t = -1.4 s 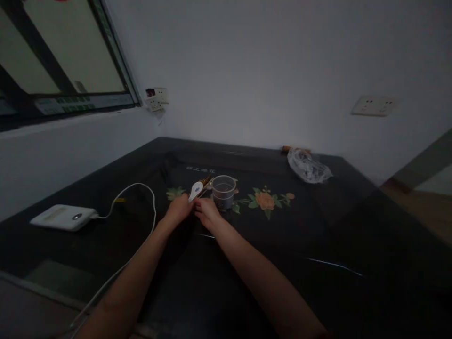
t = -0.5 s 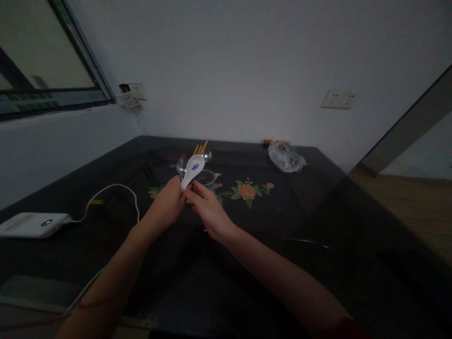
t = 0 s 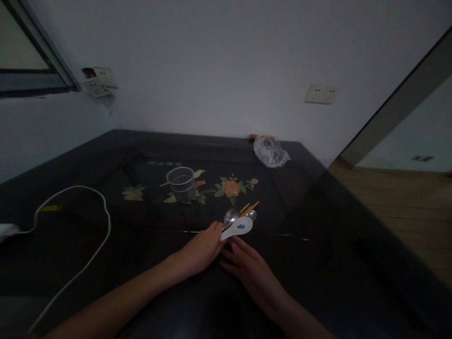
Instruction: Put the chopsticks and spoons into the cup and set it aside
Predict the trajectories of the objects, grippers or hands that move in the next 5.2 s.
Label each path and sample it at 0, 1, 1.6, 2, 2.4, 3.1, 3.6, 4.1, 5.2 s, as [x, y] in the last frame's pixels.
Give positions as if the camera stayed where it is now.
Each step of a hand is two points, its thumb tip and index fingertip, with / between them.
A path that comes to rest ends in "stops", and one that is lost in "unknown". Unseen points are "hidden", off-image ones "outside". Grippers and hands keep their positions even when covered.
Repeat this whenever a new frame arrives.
clear plastic cup: [182, 185] [182, 185] [182, 185] [182, 185] [182, 185] [181, 182] [213, 185] [231, 191] [235, 192]
pair of wooden chopsticks: [244, 209] [240, 207] [239, 206] [239, 206] [210, 235] stops
pair of wooden chopsticks: [246, 209] [243, 208] [243, 208] [241, 208] [215, 237] stops
pair of wooden chopsticks: [251, 208] [244, 213] [244, 214] [244, 213] [226, 232] stops
left hand: [223, 240]/[226, 237] [225, 238]/[225, 223] [223, 239]/[224, 235] [228, 250]/[225, 245] [172, 180]/[176, 180] [176, 194]/[174, 184] [204, 200]/[203, 183] [221, 207]/[223, 188] [223, 208]/[225, 192]
right hand: [232, 243]/[224, 234] [236, 243]/[228, 240] [236, 245]/[228, 244] [240, 243]/[235, 255] [227, 221]/[222, 220] [184, 199]/[190, 182] [213, 200]/[217, 185] [233, 205]/[237, 191] [236, 209]/[241, 195]

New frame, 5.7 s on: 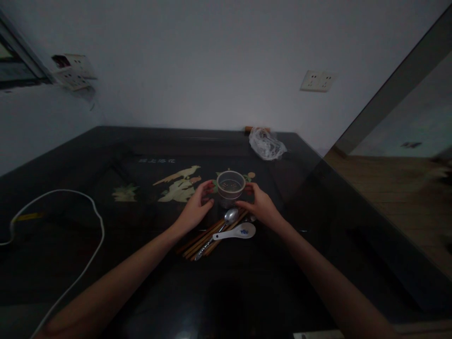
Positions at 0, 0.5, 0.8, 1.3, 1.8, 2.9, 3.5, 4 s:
pair of wooden chopsticks: [207, 234] [207, 234] [207, 234] [223, 222] [221, 218] [233, 166] [230, 170] [253, 145]
left hand: [214, 200]/[214, 183] [209, 218]/[207, 218] [212, 227]/[211, 229] [213, 228]/[214, 227] [211, 222]/[212, 226] [231, 186]/[228, 183] [231, 185]/[228, 187] [221, 176]/[223, 179]
right hand: [237, 203]/[243, 187] [224, 233]/[222, 232] [221, 237]/[221, 230] [229, 240]/[229, 236] [229, 229]/[227, 231] [226, 168]/[223, 164] [222, 173]/[222, 169] [246, 150]/[246, 144]

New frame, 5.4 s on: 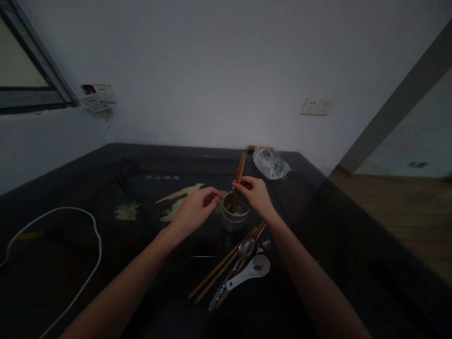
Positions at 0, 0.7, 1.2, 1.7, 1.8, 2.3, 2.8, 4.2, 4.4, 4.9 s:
pair of wooden chopsticks: [222, 266] [222, 266] [222, 266] [241, 242] [240, 240] [229, 247] [219, 235] [234, 176] stops
left hand: [219, 198]/[223, 199] [219, 202]/[221, 203] [232, 251]/[225, 258] [232, 252]/[230, 249] [227, 249]/[229, 245] [217, 254]/[218, 257] [219, 248]/[216, 250] [236, 186]/[232, 183] [236, 188]/[231, 184] [235, 183]/[235, 181]
right hand: [234, 185]/[233, 185] [233, 186]/[233, 182] [260, 184]/[267, 188] [241, 270]/[238, 270] [237, 281]/[232, 272] [241, 276]/[235, 273] [247, 268]/[239, 269] [233, 166]/[234, 164] [229, 168]/[231, 169] [231, 170]/[232, 171]

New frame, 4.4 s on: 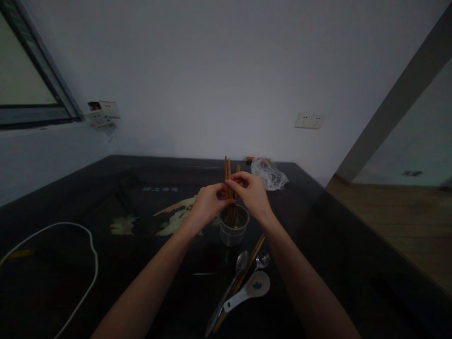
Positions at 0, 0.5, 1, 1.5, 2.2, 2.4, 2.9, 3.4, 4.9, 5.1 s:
pair of wooden chopsticks: [242, 278] [242, 278] [242, 278] [242, 278] [242, 278] [242, 278] [247, 270] [245, 275] [253, 242] [256, 243]
left hand: [233, 201]/[229, 196] [232, 196]/[232, 193] [232, 198]/[230, 199] [231, 200]/[229, 198] [219, 180]/[212, 171] [260, 243]/[265, 244] [234, 287]/[240, 286] [235, 302]/[241, 301] [225, 265]/[226, 275] [228, 267]/[228, 279]
right hand: [226, 181]/[228, 182] [228, 183]/[229, 184] [248, 198]/[248, 195] [238, 224]/[241, 205] [263, 224]/[271, 226] [266, 242]/[265, 244] [259, 256]/[255, 253] [263, 263]/[258, 259] [279, 229]/[276, 225] [261, 251]/[252, 240]

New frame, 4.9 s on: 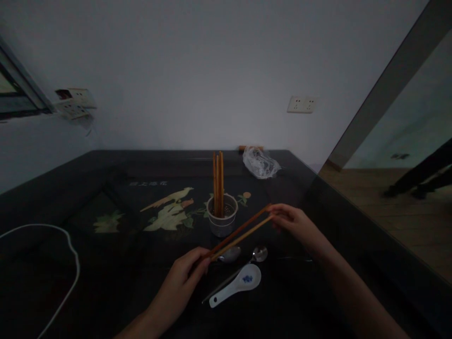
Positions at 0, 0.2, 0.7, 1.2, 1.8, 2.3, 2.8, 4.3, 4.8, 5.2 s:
pair of wooden chopsticks: [240, 233] [243, 233] [248, 236] [218, 210] [272, 154] [230, 183] stops
left hand: [211, 257]/[213, 267] [214, 260]/[215, 271] [216, 266]/[216, 281] [205, 257]/[215, 259] [206, 259]/[215, 251] [207, 263]/[217, 261] [206, 262]/[219, 259] [207, 263]/[218, 263] [205, 263]/[214, 261] [204, 259]/[211, 256]
right hand: [268, 217]/[265, 214] [247, 241]/[239, 230] [246, 235]/[241, 230] [210, 219]/[208, 216] [259, 162]/[261, 159] [227, 186]/[226, 185] [227, 187]/[226, 185] [235, 182]/[234, 177] [258, 241]/[257, 245] [262, 251]/[259, 253]

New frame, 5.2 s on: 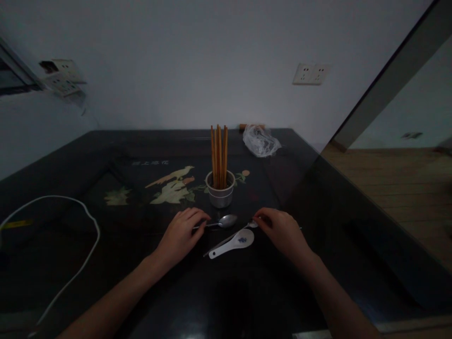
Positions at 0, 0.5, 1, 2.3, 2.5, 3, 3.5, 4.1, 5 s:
large metal spoon: [218, 224] [219, 224] [220, 226] [210, 162] [212, 164] [215, 168] [215, 169] [223, 172] [223, 172]
left hand: [204, 223]/[210, 222] [214, 226]/[216, 227] [214, 228]/[216, 230] [214, 169]/[210, 169] [215, 170]/[213, 173] [215, 173]/[213, 174] [214, 175]/[213, 175] [210, 172]/[209, 170] [205, 250]/[211, 243]
right hand: [256, 218]/[253, 220] [246, 227]/[244, 229] [246, 226]/[242, 228] [238, 217]/[232, 217] [241, 218]/[235, 219] [242, 222]/[237, 226] [242, 222]/[237, 225] [253, 214]/[248, 216] [251, 226]/[244, 224]

